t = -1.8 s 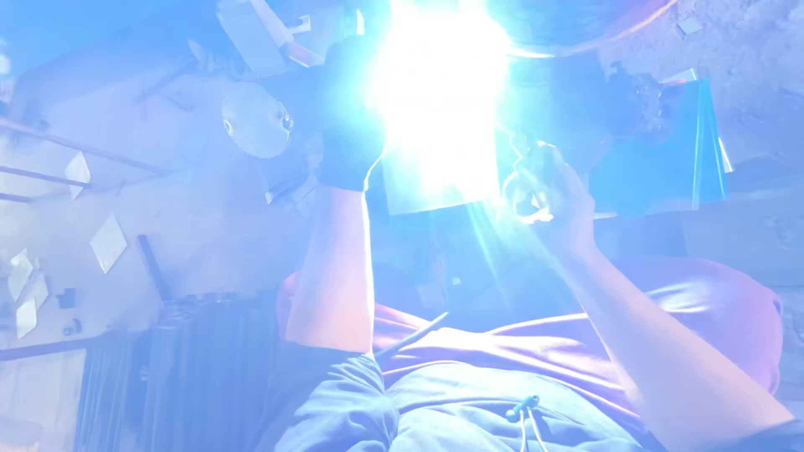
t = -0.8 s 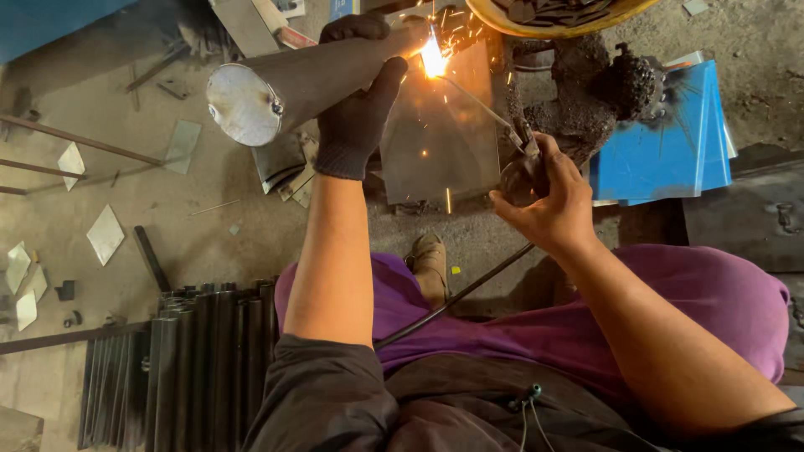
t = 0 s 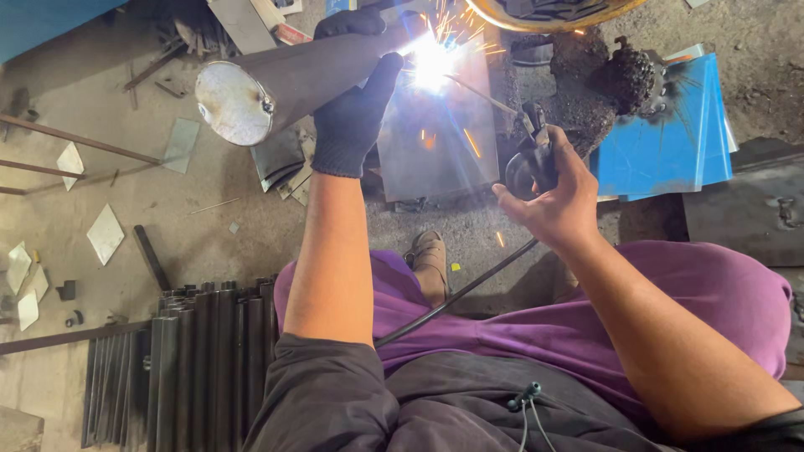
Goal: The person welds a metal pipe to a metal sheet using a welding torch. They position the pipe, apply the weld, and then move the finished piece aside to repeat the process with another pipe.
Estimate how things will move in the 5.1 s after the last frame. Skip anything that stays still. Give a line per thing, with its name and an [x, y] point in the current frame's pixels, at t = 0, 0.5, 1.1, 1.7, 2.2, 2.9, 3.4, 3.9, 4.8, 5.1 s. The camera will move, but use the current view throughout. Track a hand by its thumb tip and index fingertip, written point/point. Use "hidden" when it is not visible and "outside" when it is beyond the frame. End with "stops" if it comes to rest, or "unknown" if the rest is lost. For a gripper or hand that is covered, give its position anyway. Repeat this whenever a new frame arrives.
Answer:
welding electrode holder: [535, 151] [535, 148] [525, 163] [524, 164] [535, 155] [528, 160] [528, 161] [528, 161] [562, 157] [475, 204]
dark steel pipe: [312, 72] [311, 69] [313, 69] [313, 70] [312, 73] [308, 71] [308, 73] [308, 72] [375, 47] [365, 7]
left hand: [399, 60]/[372, 31] [396, 58]/[369, 32] [399, 58]/[372, 26] [398, 58]/[375, 27] [398, 54]/[373, 31] [399, 56]/[381, 35] [400, 55]/[383, 32] [403, 57]/[390, 42] [428, 63]/[401, 20] [386, 147]/[386, 143]
right hand: [498, 187]/[527, 139] [496, 182]/[528, 134] [493, 193]/[531, 129] [493, 194]/[530, 130] [500, 189]/[547, 124] [496, 194]/[537, 128] [498, 193]/[537, 129] [498, 195]/[535, 130] [525, 178]/[566, 128] [462, 224]/[473, 167]

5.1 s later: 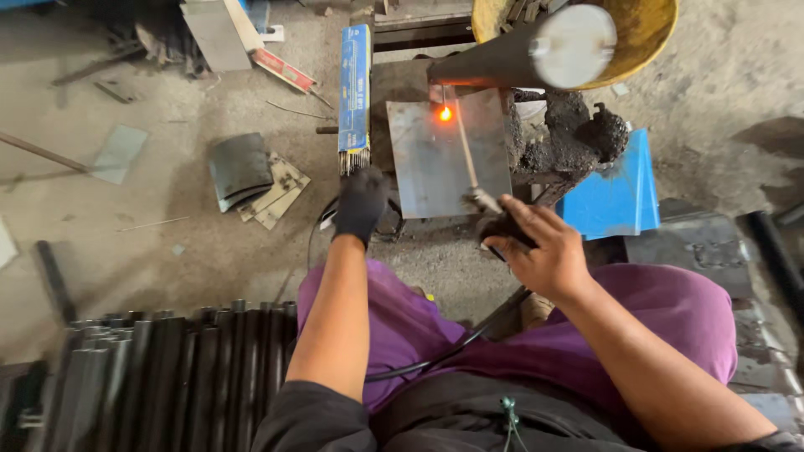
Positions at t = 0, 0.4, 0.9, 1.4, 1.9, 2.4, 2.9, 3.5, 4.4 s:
welding electrode holder: [502, 223] [426, 215] [406, 211] [403, 204] [402, 205] [400, 205] [393, 206] [400, 205] [400, 203]
left hand: [387, 179]/[385, 176] [417, 221]/[417, 220] [441, 234]/[427, 229] [435, 231]/[427, 229] [420, 208]/[427, 208] [424, 210]/[427, 210] [423, 212]/[428, 209] [419, 209]/[423, 208] [416, 214]/[418, 211]
right hand: [487, 241]/[507, 193] [430, 240]/[425, 197] [410, 233]/[410, 192] [404, 228]/[407, 186] [406, 228]/[408, 184] [402, 228]/[405, 185] stops

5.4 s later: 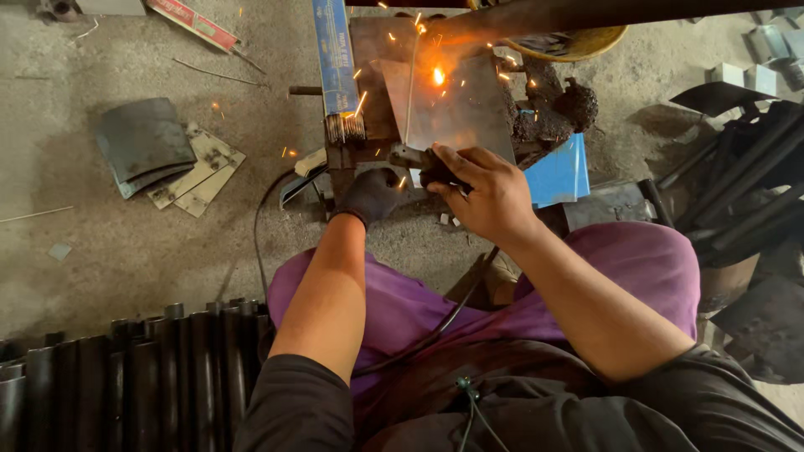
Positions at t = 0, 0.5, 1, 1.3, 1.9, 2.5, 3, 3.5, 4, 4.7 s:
welding electrode holder: [427, 166] [435, 168] [438, 162] [440, 162] [643, 220] [621, 322] [641, 310] stops
dark steel pipe: [590, 11] [590, 11] [590, 11] [590, 11] [590, 11] [644, 25] outside hidden hidden hidden
curved steel sheet: [446, 107] [446, 107] [446, 107] [446, 107] [446, 107] [446, 107] outside hidden hidden hidden
left hand: [405, 189]/[402, 185] [404, 194]/[402, 190] [395, 197]/[385, 189] [395, 192]/[382, 183] [349, 142]/[327, 125] [573, 67]/outside [743, 165]/[792, 115] [624, 201]/[618, 177] [578, 177]/[578, 161] [534, 150]/[535, 142]
right hand: [433, 187]/[436, 144] [438, 187]/[438, 150] [442, 180]/[442, 145] [440, 179]/[441, 144] [666, 206]/[643, 187] [626, 318]/[609, 335] [777, 347]/[762, 341] outside outside [613, 270]/[611, 270]

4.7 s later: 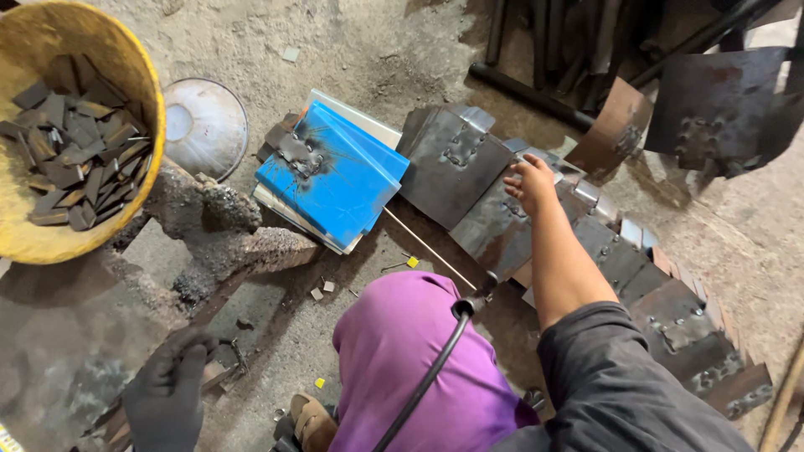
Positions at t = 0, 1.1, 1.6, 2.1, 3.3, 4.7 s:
curved steel sheet: [452, 163] [445, 180] [405, 218] outside [113, 421] [113, 421]
left hand: [199, 351]/[196, 332] [234, 357]/[231, 336] [274, 423]/[238, 401] outside outside [310, 440]/[305, 432]
right hand: [517, 165]/[523, 153] [497, 148]/[492, 150] [433, 181]/[431, 180] [441, 253]/[443, 207] [329, 275]/[322, 255] outside

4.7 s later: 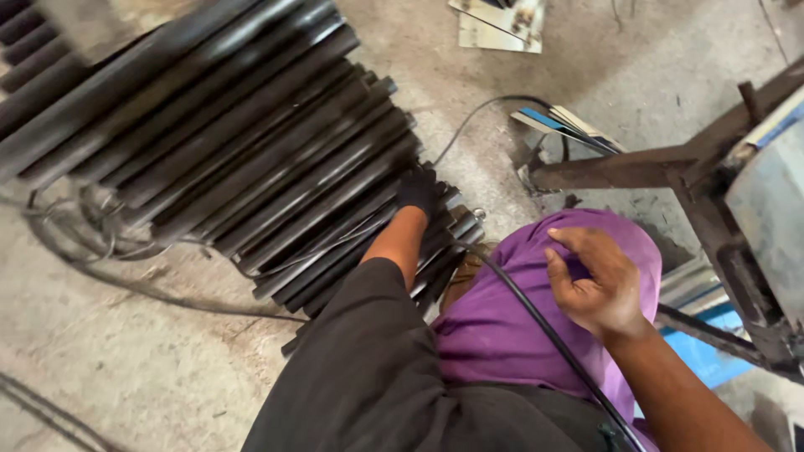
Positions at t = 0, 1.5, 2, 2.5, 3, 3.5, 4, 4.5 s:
dark steel pipe: hidden [513, 147] [529, 147] [717, 112] outside outside outside outside
left hand: [435, 194]/[436, 186] [525, 166]/[529, 120] [484, 195]/[480, 170] [693, 170]/[713, 120] outside outside outside [796, 253]/outside
right hand: [549, 251]/[553, 233] [573, 252]/[579, 237] [636, 309]/[647, 294] outside outside outside outside outside

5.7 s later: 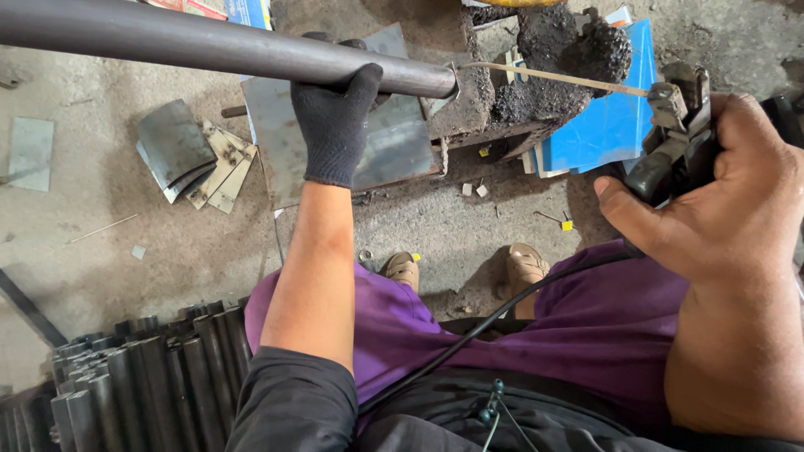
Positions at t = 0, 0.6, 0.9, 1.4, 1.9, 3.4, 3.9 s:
welding electrode holder: [675, 144] [681, 141] [673, 142] [669, 142] [660, 147] [644, 145] [595, 122]
dark steel pipe: [232, 50] [237, 48] [236, 47] [238, 54] [240, 51] [235, 44] [198, 87]
left hand: [374, 74]/[333, 40] [375, 68]/[325, 37] [368, 70]/[328, 40] [370, 73]/[324, 38] [374, 71]/[336, 43] [370, 62]/[328, 33] [334, 84]/[295, 64]
right hand: [609, 174]/[674, 132] [613, 177]/[667, 135] [609, 178]/[666, 137] [607, 180]/[663, 136] [600, 182]/[658, 138] [590, 172]/[652, 135] [550, 153]/[593, 111]

